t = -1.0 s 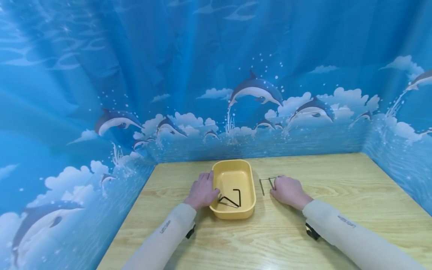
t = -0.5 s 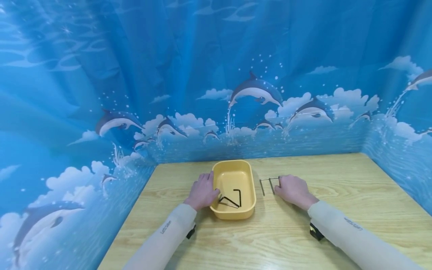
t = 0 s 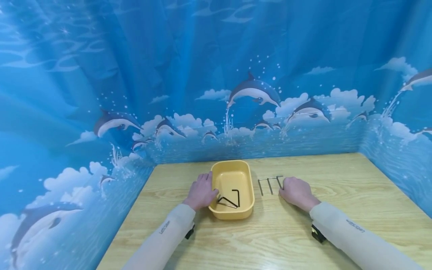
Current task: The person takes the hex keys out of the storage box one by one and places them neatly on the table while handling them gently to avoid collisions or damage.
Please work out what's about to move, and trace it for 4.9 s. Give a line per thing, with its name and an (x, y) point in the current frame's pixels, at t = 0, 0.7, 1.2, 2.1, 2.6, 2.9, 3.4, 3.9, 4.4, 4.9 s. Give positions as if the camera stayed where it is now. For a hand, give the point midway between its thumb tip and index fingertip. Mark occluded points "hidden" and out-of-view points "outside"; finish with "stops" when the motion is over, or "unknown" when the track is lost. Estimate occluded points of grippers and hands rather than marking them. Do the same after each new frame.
right hand: (284, 193) (285, 192) (284, 192) (257, 182) (237, 184) (236, 187) (234, 190) (230, 188) (231, 188) (229, 182)

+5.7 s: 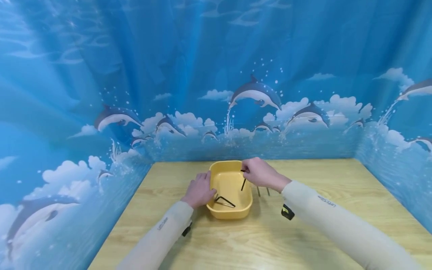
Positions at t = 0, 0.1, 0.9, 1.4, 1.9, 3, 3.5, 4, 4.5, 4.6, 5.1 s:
black hex key: (244, 182) (249, 183) (276, 197) (280, 199) (286, 202) (298, 202) (293, 196) (289, 189) (284, 182) (284, 182) (282, 180)
right hand: (244, 174) (249, 174) (281, 191) (288, 197) (290, 199) (298, 200) (300, 205) (294, 197) (289, 190) (288, 189) (285, 187)

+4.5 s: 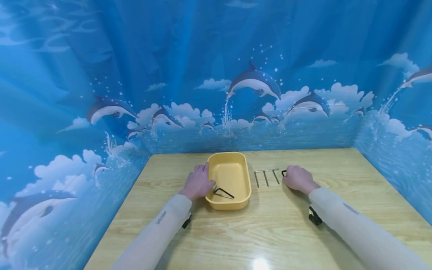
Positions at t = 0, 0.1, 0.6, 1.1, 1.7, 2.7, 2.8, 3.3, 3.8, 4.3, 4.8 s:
black hex key: (224, 192) (224, 192) (224, 192) (224, 192) (224, 192) (224, 192) (224, 192) (224, 191) (220, 186) (225, 181) (231, 175)
right hand: (288, 180) (287, 179) (284, 178) (283, 177) (248, 175) (226, 190) (225, 192) (226, 190) (225, 184) (228, 179) (237, 173)

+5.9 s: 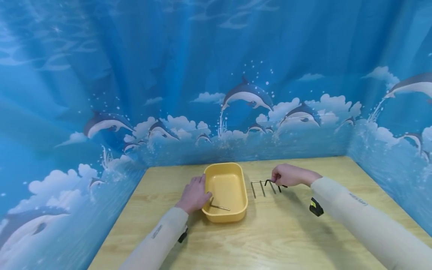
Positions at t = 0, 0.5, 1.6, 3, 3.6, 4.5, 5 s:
black hex key: (271, 181) (287, 183) hidden (284, 180) hidden hidden (282, 182)
right hand: (274, 183) (290, 185) unknown

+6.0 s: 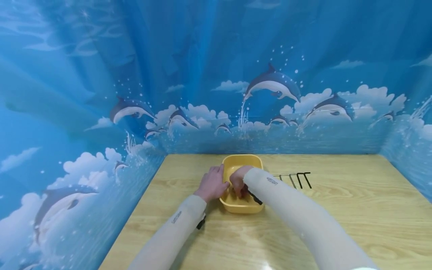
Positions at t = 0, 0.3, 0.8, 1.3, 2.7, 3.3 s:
long silver hex key: (236, 191) (240, 189) (247, 184) (265, 179) (313, 172) hidden
right hand: (241, 195) (245, 190) (250, 186) (271, 182) (318, 179) unknown

